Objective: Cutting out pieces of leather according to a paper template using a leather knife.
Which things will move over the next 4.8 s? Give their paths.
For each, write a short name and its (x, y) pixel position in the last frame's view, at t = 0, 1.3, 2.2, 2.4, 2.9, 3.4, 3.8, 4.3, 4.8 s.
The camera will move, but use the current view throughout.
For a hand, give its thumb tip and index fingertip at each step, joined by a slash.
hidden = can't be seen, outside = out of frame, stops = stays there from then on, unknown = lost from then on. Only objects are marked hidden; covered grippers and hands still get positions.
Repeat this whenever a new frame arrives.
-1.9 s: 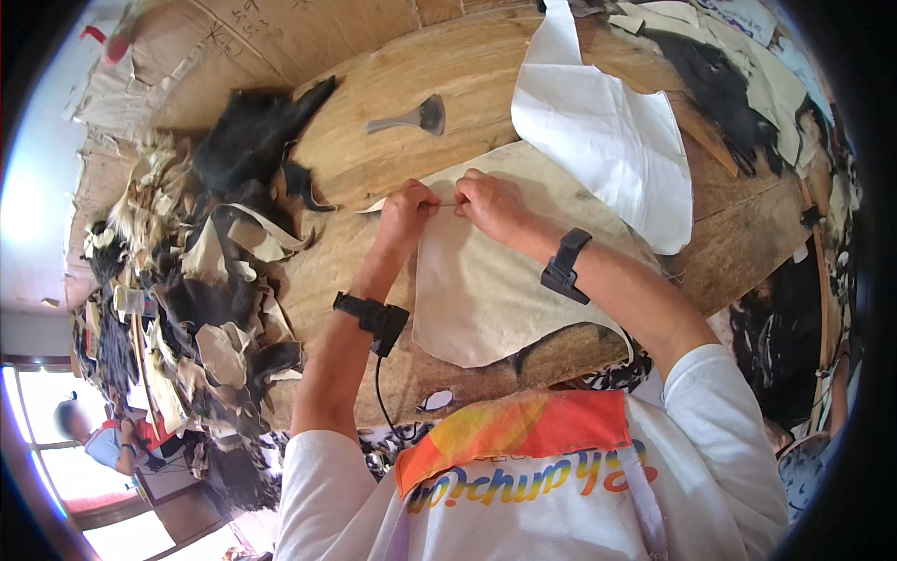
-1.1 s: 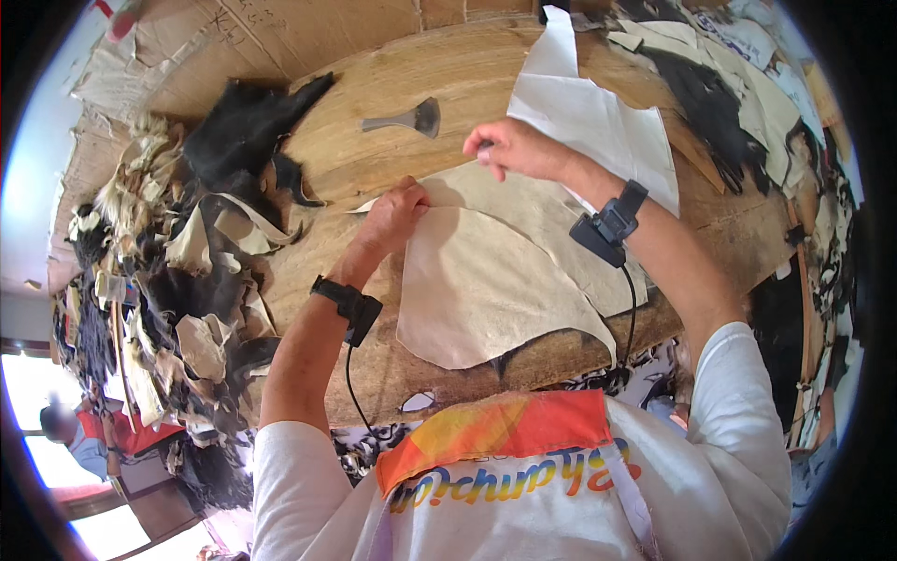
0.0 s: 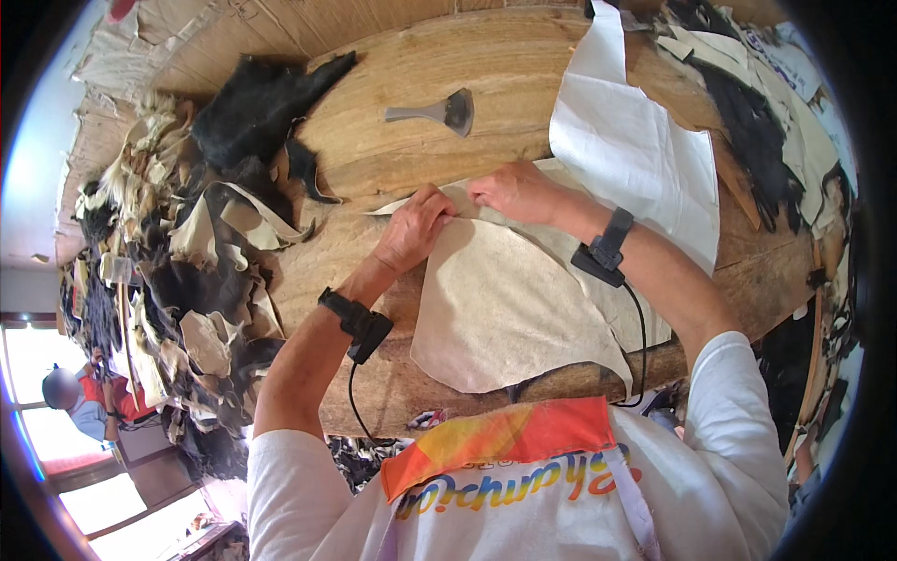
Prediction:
white thread with needle: hidden hidden hidden hidden hidden (464, 259) (455, 284) (417, 341) (451, 221)
left hand: (445, 218)/(447, 211) (449, 213)/(452, 208) (451, 210)/(453, 198) (449, 207)/(454, 196) (455, 223)/(456, 209) (452, 218)/(453, 209) (444, 222)/(445, 214) (442, 222)/(443, 214) (468, 252)/(473, 250)
right hand: (479, 203)/(484, 200) (469, 214)/(473, 191) (457, 210)/(452, 188) (455, 224)/(452, 216) (434, 261)/(438, 260) (486, 318)/(488, 314) (476, 368)/(476, 360) (389, 501)/(386, 489) (495, 185)/(494, 177)

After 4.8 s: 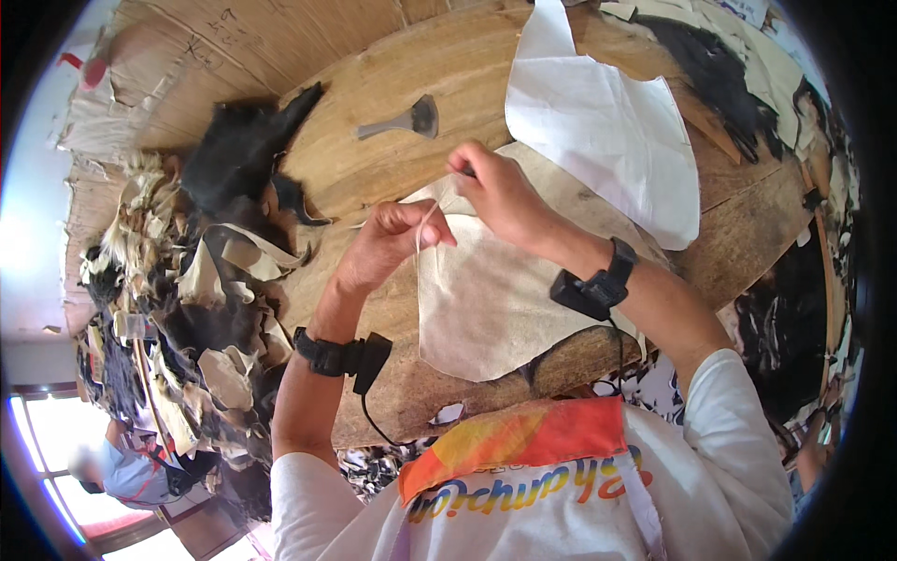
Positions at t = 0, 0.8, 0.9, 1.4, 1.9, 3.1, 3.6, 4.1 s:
white thread with needle: (426, 219) (465, 271) (467, 275) (493, 305) (402, 207) (419, 255) (442, 268) (461, 278)
left hand: (447, 243)/(453, 241) (423, 211)/(420, 205) (426, 210)/(425, 206) (418, 208)/(418, 207) (416, 213)/(435, 213) (456, 194)/(452, 195) (442, 214)/(419, 205) (433, 213)/(424, 202)
right hand: (460, 177)/(458, 170) (507, 331)/(506, 319) (511, 329)/(508, 318) (554, 363)/(550, 350) (411, 172)/(408, 165) (409, 180)/(411, 180) (515, 291)/(515, 285) (500, 322)/(501, 313)

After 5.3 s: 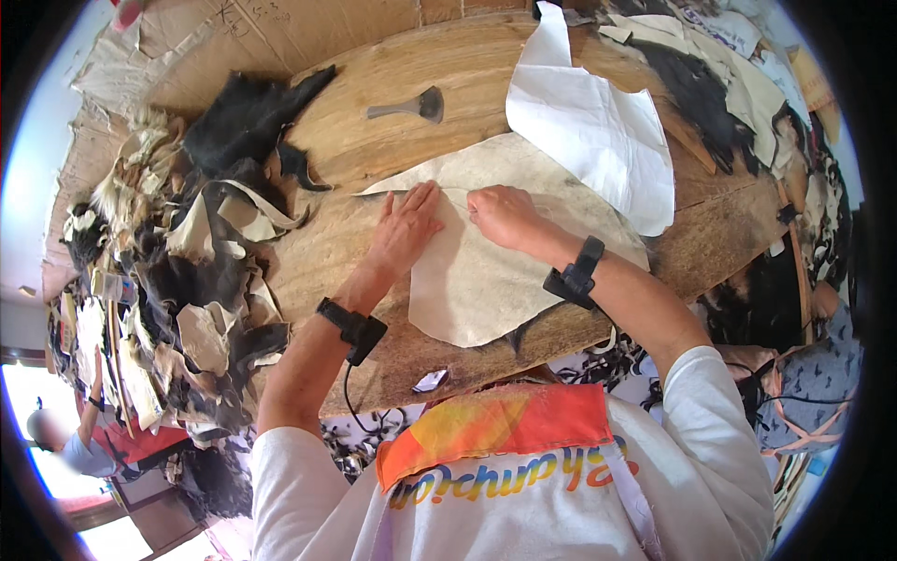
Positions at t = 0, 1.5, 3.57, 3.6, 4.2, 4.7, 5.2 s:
white and tan paper template: (591, 135) (591, 135) (591, 135) (594, 132) (538, 206) (516, 213) (502, 216)
white thread with needle: (455, 205) (694, 189) hidden hidden (694, 192) stops
left hand: (437, 227)/(434, 188) (480, 248)/(490, 203) (532, 285)/(541, 233) (540, 296)/(550, 244) (577, 368)/(598, 308) (573, 358)/(592, 311) (462, 279)/(439, 250)
right hand: (473, 217)/(481, 211) (703, 178)/(710, 161) (653, 140)/(660, 139) (653, 142)/(657, 146) (564, 272)/(549, 253) (560, 283)/(537, 265) (561, 283)/(542, 265)

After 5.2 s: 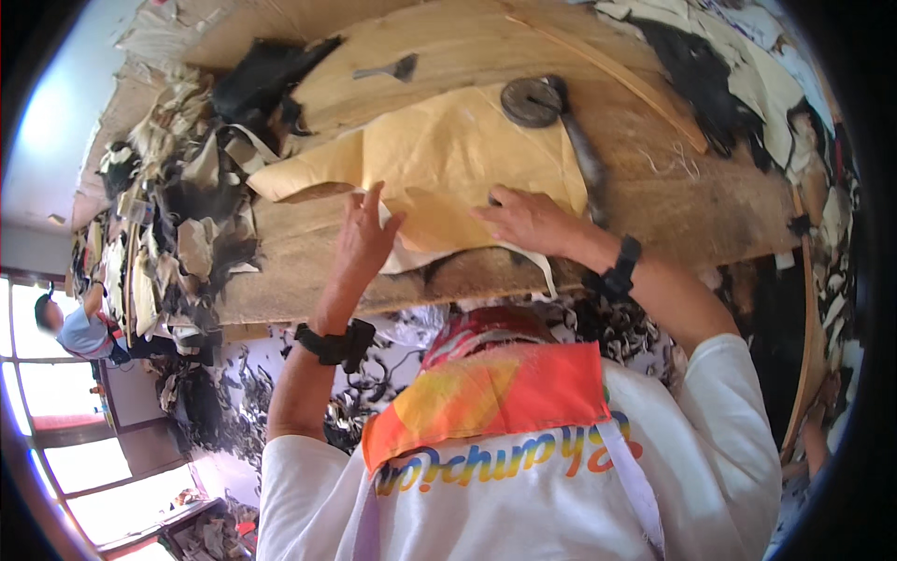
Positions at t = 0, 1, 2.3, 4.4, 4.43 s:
white and tan paper template: (446, 165) (421, 169) (443, 176) stops
metal leather knife: (392, 69) (392, 69) (392, 69) (633, 92) (634, 97)
round slotted metal weight: (531, 102) (531, 102) (475, 133) (471, 145) (471, 145)
left hand: (399, 217)/(381, 189) (403, 198)/(391, 165) unknown
right hand: (498, 236)/(479, 214) (436, 168)/(434, 127) (486, 160)/(467, 117) (627, 39)/(597, 59) (627, 41)/(598, 59)

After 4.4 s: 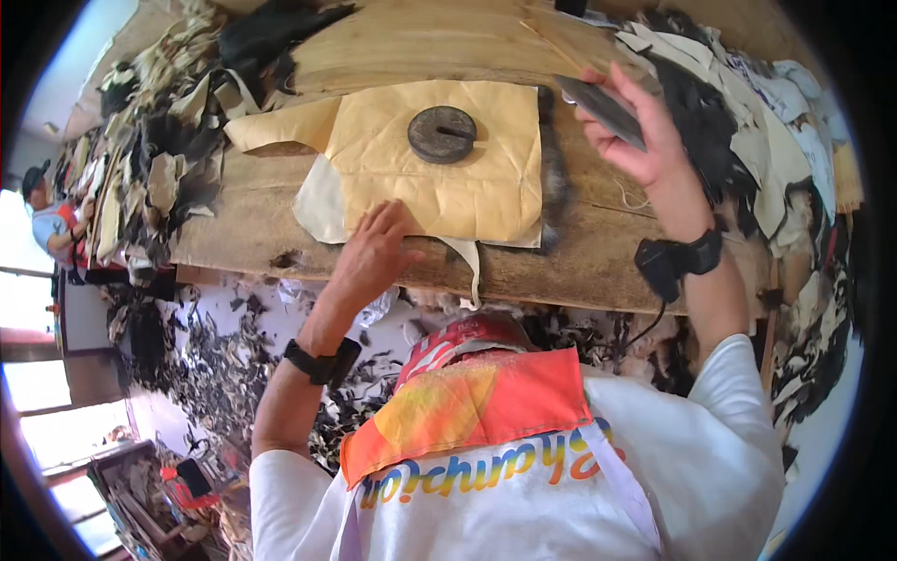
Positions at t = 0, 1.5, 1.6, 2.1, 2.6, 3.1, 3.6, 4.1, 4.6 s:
metal leather knife: (603, 111) (447, 209) (443, 210) (428, 174) (379, 192) (374, 201) (394, 178) (375, 194) (368, 199)
thin cream leather strip: (472, 262) (451, 245) (453, 247) hidden hidden hidden hidden hidden hidden
left hand: (418, 262)/(411, 217) (446, 261)/(447, 257) (451, 266)/(452, 261) (327, 331)/(316, 313) (379, 258)/(377, 245) (377, 259)/(377, 244) (390, 244)/(376, 233) (382, 251)/(379, 244) (380, 251)/(376, 248)
right hand: (620, 60)/(583, 71) (442, 239)/(443, 239) (433, 234)/(439, 234) (411, 195)/(412, 212) (368, 216)/(369, 225) (367, 225)/(373, 227) (383, 202)/(386, 219) (361, 210)/(363, 222) (359, 222)/(365, 227)

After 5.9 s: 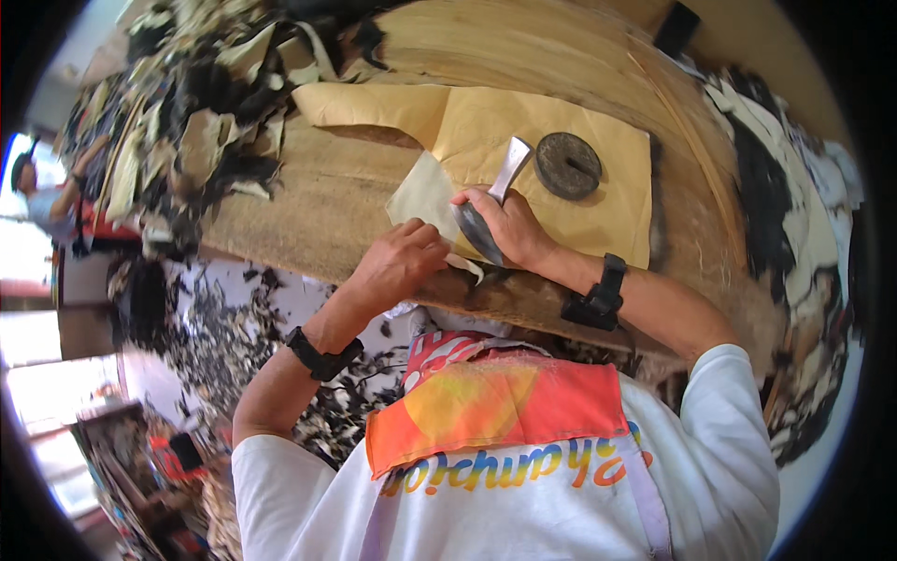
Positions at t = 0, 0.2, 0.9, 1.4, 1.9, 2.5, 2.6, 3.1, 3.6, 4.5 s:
metal leather knife: (496, 196) (506, 209) (496, 228) (493, 223) (488, 204) (470, 160) (470, 155) (478, 167) (443, 137) (587, 157)
cream furry leather offcut: (425, 199) (427, 198) (432, 194) (433, 193) (429, 191) (422, 184) (424, 184) (414, 184) (406, 188) (207, 132)
left hand: (436, 269)/(442, 253) (435, 272)/(443, 260) (439, 256)/(446, 251) (438, 240)/(442, 238) (430, 235)/(433, 235) (417, 223)/(419, 223) (415, 223)/(414, 222) (383, 219)/(385, 215) (386, 226)/(392, 223) (212, 134)/(204, 127)
right hand: (470, 198)/(460, 208) (479, 205)/(469, 212) (474, 217)/(468, 215) (467, 215)/(466, 221) (462, 198)/(461, 198) (450, 165)/(452, 170) (446, 163)/(449, 168) (452, 169)/(452, 177) (426, 144)/(444, 161) (568, 143)/(551, 156)

